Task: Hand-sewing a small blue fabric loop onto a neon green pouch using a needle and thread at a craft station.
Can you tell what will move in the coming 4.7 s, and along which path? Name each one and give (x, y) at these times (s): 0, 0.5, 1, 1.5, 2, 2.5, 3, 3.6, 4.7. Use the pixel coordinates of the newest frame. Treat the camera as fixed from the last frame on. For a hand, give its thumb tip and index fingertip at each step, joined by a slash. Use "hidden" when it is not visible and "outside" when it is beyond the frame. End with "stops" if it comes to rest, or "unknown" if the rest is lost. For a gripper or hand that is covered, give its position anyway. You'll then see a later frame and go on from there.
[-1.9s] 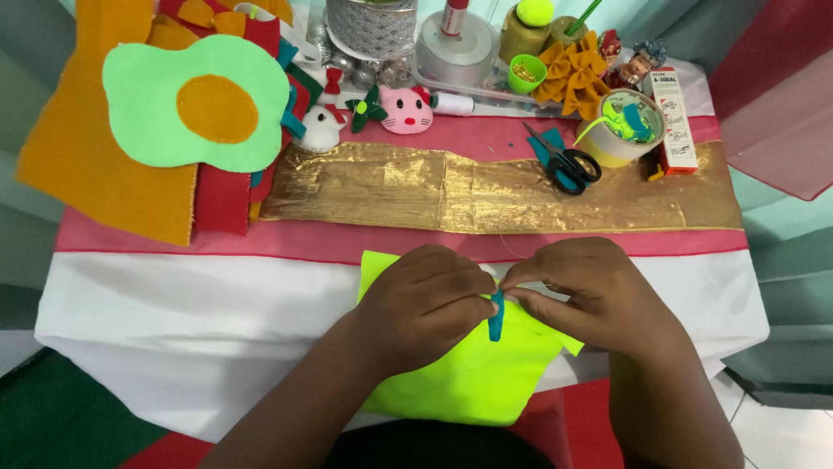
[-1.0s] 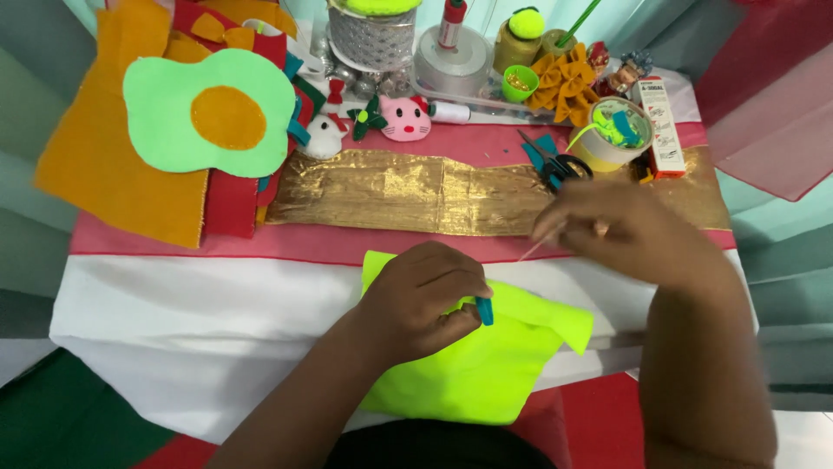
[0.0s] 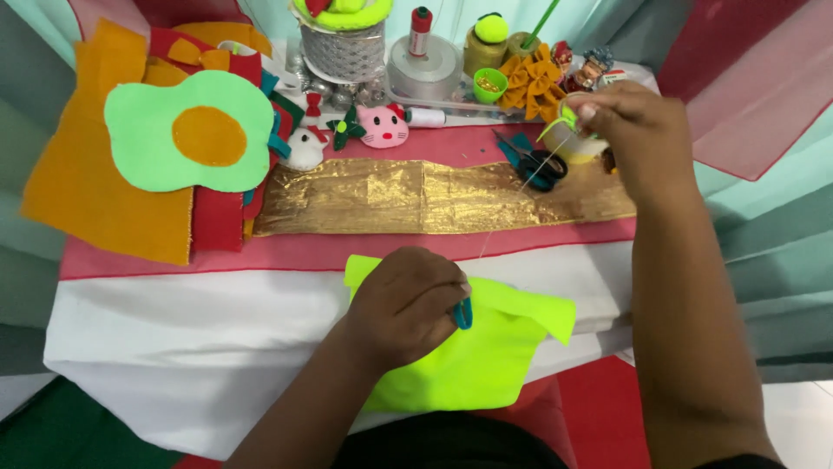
neon green fabric pouch: (453, 344) (448, 337) (450, 335) (449, 337) (454, 341) (450, 341) (458, 331) (457, 264) (448, 290)
sewing needle with thread: (573, 120) (482, 280) (486, 280) (483, 281) (477, 253) hidden hidden hidden hidden
small blue fabric loop: (463, 313) (466, 315) (467, 314) (467, 316) (458, 289) (444, 238) (451, 219) (464, 109) (442, 151)
left hand: (462, 296)/(461, 293) (467, 298)/(467, 294) (469, 299)/(468, 297) (467, 297)/(468, 299) (456, 285)/(462, 270) (449, 258)/(452, 243) (447, 244)/(432, 242) (452, 135)/(469, 129) (438, 178)/(454, 171)
right hand: (582, 108)/(575, 96) (505, 274)/(497, 264) (509, 271)/(499, 265) (506, 270)/(497, 263) (488, 229)/(473, 217) (471, 244)/(454, 248) (470, 230)/(455, 234) (485, 145)/(475, 137) (450, 174)/(439, 162)

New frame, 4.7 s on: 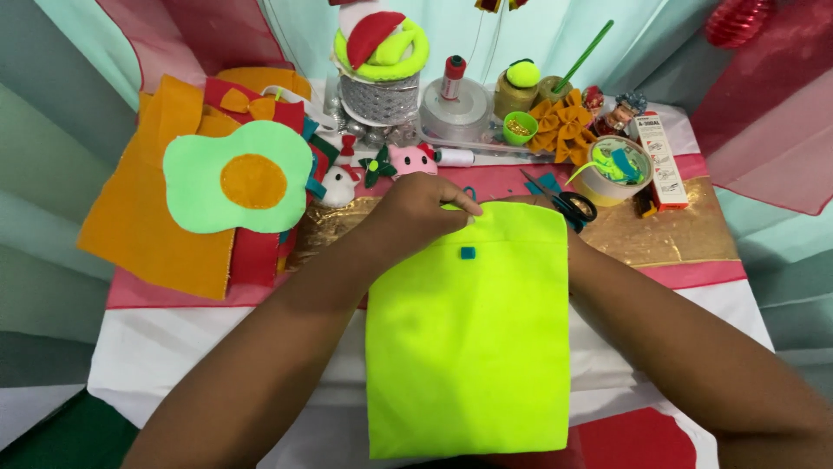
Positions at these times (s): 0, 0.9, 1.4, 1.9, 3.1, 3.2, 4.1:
right hand: (476, 213)/(465, 200) (478, 220)/(466, 205) (478, 222)/(465, 205) (476, 224)/(461, 206) (489, 221)/(477, 209) (491, 221)/(481, 210) (501, 197)/(491, 173)

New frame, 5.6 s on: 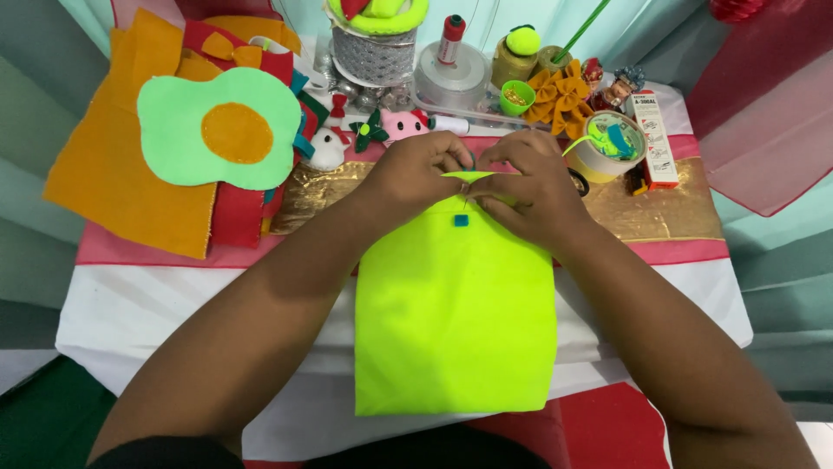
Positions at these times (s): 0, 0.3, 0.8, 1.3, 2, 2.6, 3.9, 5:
neon green fabric pouch: (456, 297) (456, 297) (456, 297) (458, 298) (457, 298) (455, 295) (492, 333) (479, 334)
sewing needle with thread: (466, 201) (469, 201) (468, 200) (473, 197) (519, 171) (649, 203) (528, 276) (522, 200)
small blue fabric loop: (470, 162) (474, 160) (474, 161) (476, 163) (467, 162) (467, 157) (521, 315) (519, 302)
left hand: (467, 186)/(471, 167) (468, 183)/(472, 157) (475, 183)/(471, 161) (479, 181)/(473, 165) (457, 185)/(471, 178) (458, 177)/(473, 173) (500, 329)/(514, 313) (506, 313)/(510, 297)
right hand: (473, 191)/(469, 190) (476, 189)/(470, 189) (475, 194)/(472, 189) (473, 187)/(470, 183) (525, 171)/(523, 169) (661, 198)/(665, 194) (553, 270)/(512, 261) (520, 188)/(513, 197)

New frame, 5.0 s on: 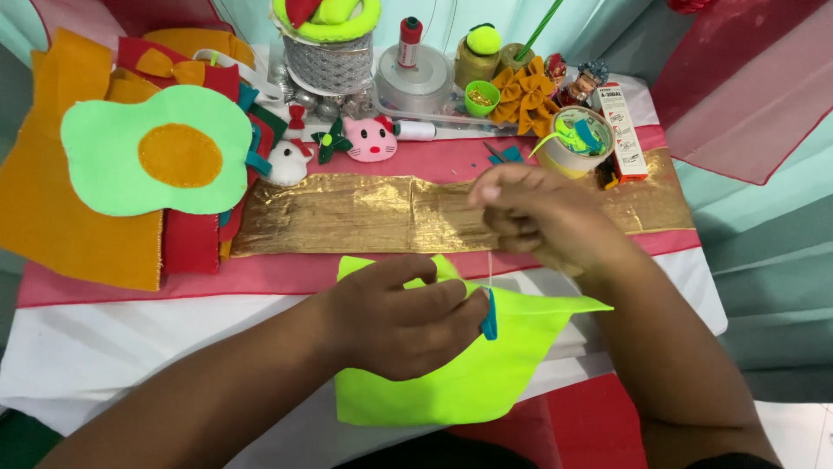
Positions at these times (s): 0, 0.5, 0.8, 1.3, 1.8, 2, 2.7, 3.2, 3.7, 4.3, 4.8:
neon green fabric pouch: (449, 352) (445, 351) (448, 356) (449, 358) (448, 356) (450, 339) (444, 311) stops
sewing needle with thread: (489, 206) hidden hidden hidden hidden hidden (465, 156) (439, 194) (440, 201) stops
small blue fabric loop: (488, 315) (483, 301) (481, 297) (481, 293) (477, 274) (459, 220) (430, 173) (429, 177) (428, 178) (428, 180) (429, 186)
left hand: (475, 328)/(479, 311) (474, 311)/(471, 297) (470, 308)/(469, 293) (475, 297)/(468, 288) (459, 277)/(442, 292) (452, 240)/(436, 226) (423, 199)/(429, 158) (425, 196)/(422, 158) (423, 196)/(418, 158) (423, 198)/(420, 159) (430, 204)/(419, 165)

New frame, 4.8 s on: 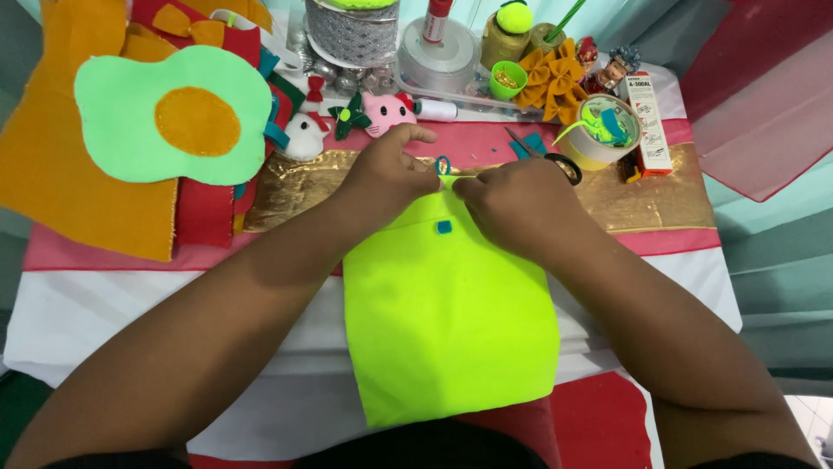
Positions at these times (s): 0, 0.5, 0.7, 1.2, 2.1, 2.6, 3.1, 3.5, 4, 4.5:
right hand: (473, 194)/(466, 193) (464, 212)/(464, 211) (464, 212)/(464, 212) (462, 204)/(460, 201) (470, 193)/(470, 189) (476, 193)/(473, 190) (470, 190)/(471, 190) (468, 188)/(467, 190) (467, 193)/(466, 192) (465, 199)/(465, 196)

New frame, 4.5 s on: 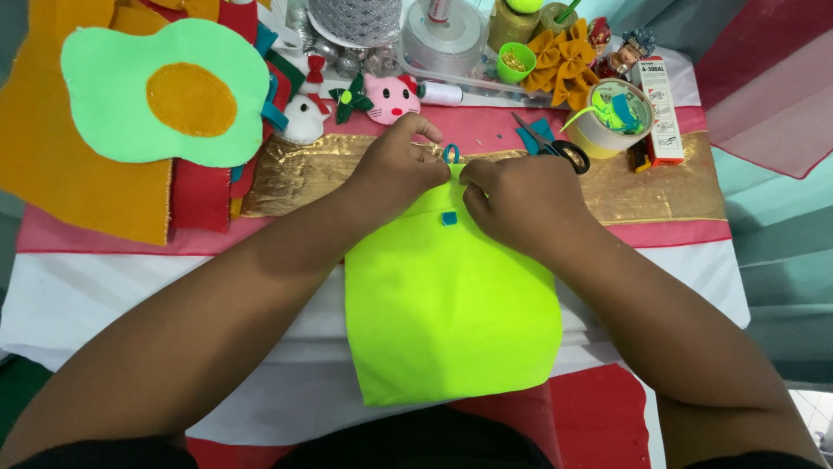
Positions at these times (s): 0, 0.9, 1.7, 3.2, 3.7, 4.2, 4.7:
sewing needle with thread: (459, 175) (454, 183) (457, 175) (454, 167) (455, 170) (458, 160) (467, 154)
small blue fabric loop: (450, 154) (453, 164) (448, 159) (447, 145) (447, 144) (450, 130) (456, 125)
left hand: (444, 174)/(438, 143) (444, 184)/(440, 146) (436, 180)/(440, 143) (429, 161)/(431, 123) (436, 163)/(439, 124) (439, 157)/(452, 144) (442, 161)/(460, 143)
right hand: (470, 186)/(470, 183) (472, 205)/(478, 204) (476, 187)/(464, 185) (460, 173)/(455, 173) (455, 177)/(450, 173) (464, 167)/(458, 162) (478, 157)/(467, 152)

